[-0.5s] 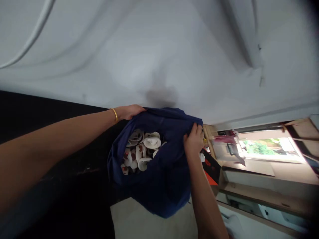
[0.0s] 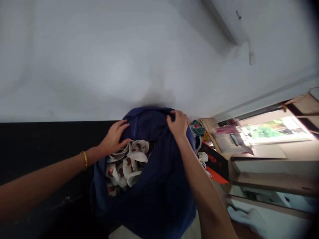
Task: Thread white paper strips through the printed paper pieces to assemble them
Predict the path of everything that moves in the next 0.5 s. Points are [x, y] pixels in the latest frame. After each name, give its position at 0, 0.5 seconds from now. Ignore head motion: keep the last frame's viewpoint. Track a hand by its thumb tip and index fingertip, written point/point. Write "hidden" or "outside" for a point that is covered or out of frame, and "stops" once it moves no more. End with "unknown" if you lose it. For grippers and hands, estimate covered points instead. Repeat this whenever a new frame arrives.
pile of printed paper pieces: [127, 166] [130, 158]
left hand: [128, 136]/[128, 124] [125, 107]/[124, 111]
right hand: [168, 119]/[170, 114] [173, 165]/[168, 160]

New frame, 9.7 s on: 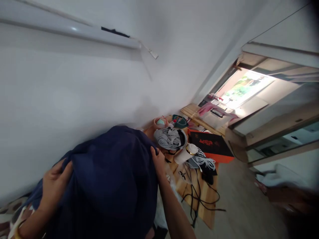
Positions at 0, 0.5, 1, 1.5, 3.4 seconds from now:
large navy fabric bag: [102, 186] [101, 158] [103, 192] [97, 186] [91, 206]
clear plastic bag of white paper strips: [163, 209] [163, 209] [163, 209] [163, 209] outside
right hand: [152, 147]/[151, 152] [161, 118]/[152, 120] [153, 128]/[151, 132] [180, 181]/[180, 177] outside

